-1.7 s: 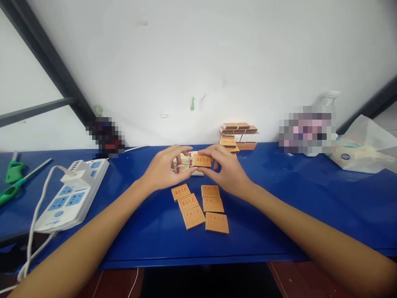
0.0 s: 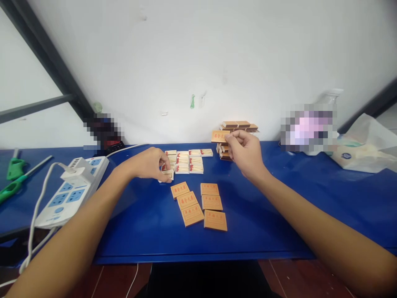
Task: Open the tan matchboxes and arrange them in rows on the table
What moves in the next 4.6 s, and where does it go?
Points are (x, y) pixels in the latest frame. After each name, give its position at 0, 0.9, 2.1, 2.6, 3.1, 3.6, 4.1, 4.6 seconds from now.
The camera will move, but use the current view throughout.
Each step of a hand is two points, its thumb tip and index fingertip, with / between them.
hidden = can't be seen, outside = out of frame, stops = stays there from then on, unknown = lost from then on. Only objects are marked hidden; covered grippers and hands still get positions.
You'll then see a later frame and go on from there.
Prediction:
tan matchbox sleeve: (220, 136) (231, 137) (238, 191) stops
white tray of matches: (207, 152) (207, 152) (204, 151) (203, 148) (181, 175) (182, 177) hidden hidden
tan matchbox sleeve: (210, 189) (210, 189) (210, 189) (210, 189) (210, 189) (210, 189) (209, 187) (202, 170)
left hand: (170, 181)/(167, 173) (188, 177)/(183, 173) (171, 152)/(171, 153) (166, 148)/(165, 149) (165, 151)/(163, 151) (166, 150)/(163, 150) (193, 168)/(187, 167) (201, 182)/(200, 168)
right hand: (225, 134)/(230, 143) (238, 127)/(242, 127) (209, 154)/(202, 149) (205, 153)/(201, 147) (182, 180)/(178, 176) (191, 175)/(191, 172) (218, 192)/(209, 185) (207, 179)/(202, 167)

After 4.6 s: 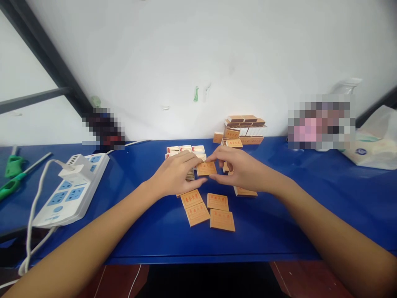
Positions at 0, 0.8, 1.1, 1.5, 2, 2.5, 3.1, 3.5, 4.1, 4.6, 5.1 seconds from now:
tan matchbox sleeve: (207, 168) (201, 161) (210, 154) (221, 142) (227, 138) (234, 143) (235, 144) (235, 143) (252, 136) (279, 133) (273, 132)
white tray of matches: hidden (191, 166) (195, 158) (201, 172) (203, 176) stops
left hand: (206, 180)/(204, 166) (204, 170)/(202, 155) (202, 167)/(196, 153) (204, 180)/(204, 169) (207, 180)/(206, 168) (206, 178)/(203, 179) (200, 168)/(200, 170) (202, 169)/(202, 171) (201, 168)/(200, 170) (201, 168)/(199, 172) (201, 168)/(198, 173)
right hand: (212, 177)/(207, 165) (204, 156)/(211, 165) (210, 151)/(219, 160) (224, 140)/(231, 148) (230, 134)/(239, 146) (234, 151)/(244, 155) (213, 185)/(216, 182) (223, 143)/(242, 141) (242, 142)/(255, 137) (269, 137)/(280, 135) (264, 138)/(276, 128)

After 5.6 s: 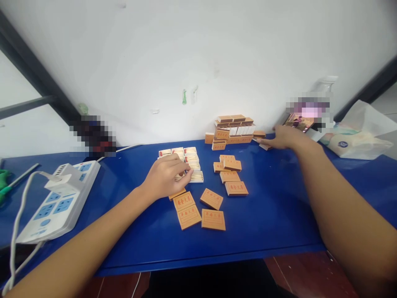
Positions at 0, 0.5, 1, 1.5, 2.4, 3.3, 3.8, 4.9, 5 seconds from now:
tan matchbox sleeve: (236, 189) (236, 189) (236, 189) (236, 189) (236, 189) (236, 189) (236, 189) (234, 167) (233, 168)
tan matchbox sleeve: (233, 165) (233, 165) (233, 165) (233, 165) (233, 165) (233, 165) (231, 162) (226, 173) (226, 174)
right hand: (257, 142)/(273, 134) (260, 130)/(272, 128) (257, 134)/(263, 132) (256, 132)/(264, 133) unknown

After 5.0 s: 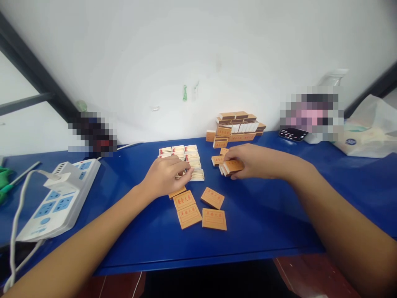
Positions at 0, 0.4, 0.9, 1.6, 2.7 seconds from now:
tan matchbox sleeve: (234, 166) (232, 164) (238, 161) (277, 129) (264, 117)
tan matchbox sleeve: (231, 170) (229, 168) (235, 167) (274, 133) (263, 122)
tan matchbox sleeve: (228, 173) (227, 172) (233, 171) (272, 138) (262, 127)
right hand: (233, 175)/(228, 168) (229, 176)/(225, 165) (238, 172)/(235, 161) (271, 137)/(274, 132) (253, 126)/(262, 124)

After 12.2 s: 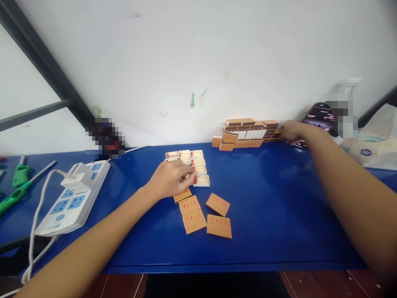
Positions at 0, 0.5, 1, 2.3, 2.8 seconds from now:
tan matchbox: (218, 204) (218, 204) (217, 204) (213, 196) (213, 196)

